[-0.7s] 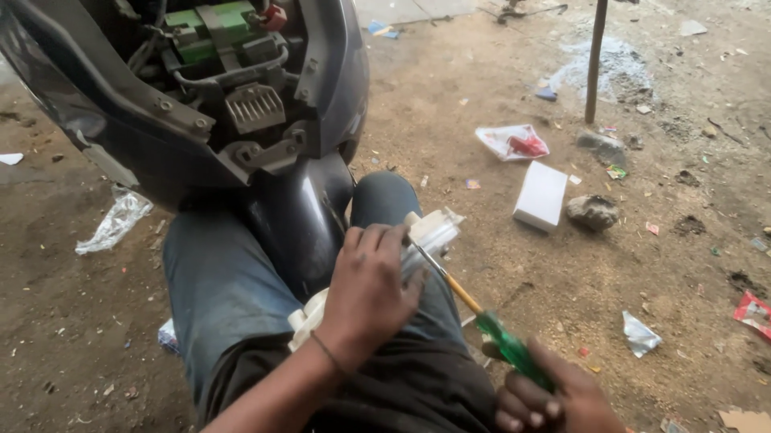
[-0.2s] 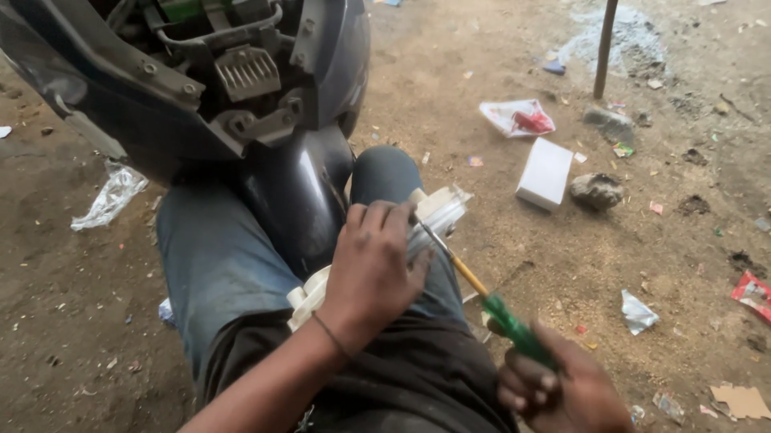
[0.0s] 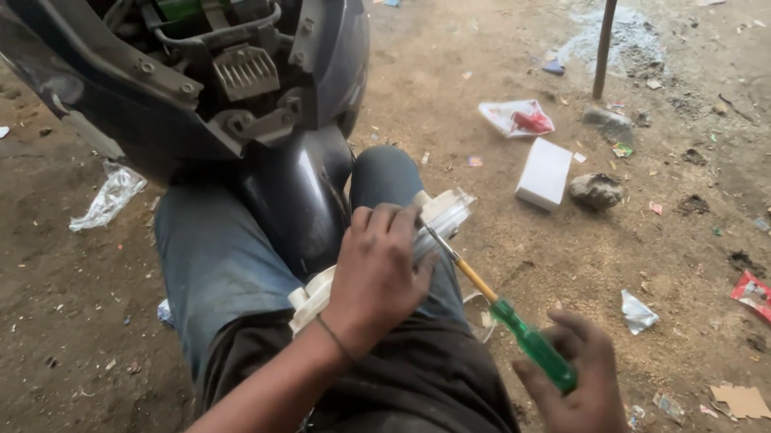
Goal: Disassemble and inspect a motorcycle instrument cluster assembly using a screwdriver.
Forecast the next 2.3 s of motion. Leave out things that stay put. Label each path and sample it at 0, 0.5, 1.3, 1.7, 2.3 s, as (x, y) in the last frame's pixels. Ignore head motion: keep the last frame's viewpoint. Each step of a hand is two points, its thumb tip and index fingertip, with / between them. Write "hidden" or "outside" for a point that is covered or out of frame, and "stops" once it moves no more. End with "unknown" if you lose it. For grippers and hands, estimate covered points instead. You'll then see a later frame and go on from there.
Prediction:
white plastic instrument cluster: (382, 257) (385, 257) (381, 263) (386, 258) (399, 247)
right hand: (523, 354)/(536, 330) (541, 353)/(543, 326) (493, 342)/(495, 315) (489, 333)/(492, 311) (498, 328)/(499, 305)

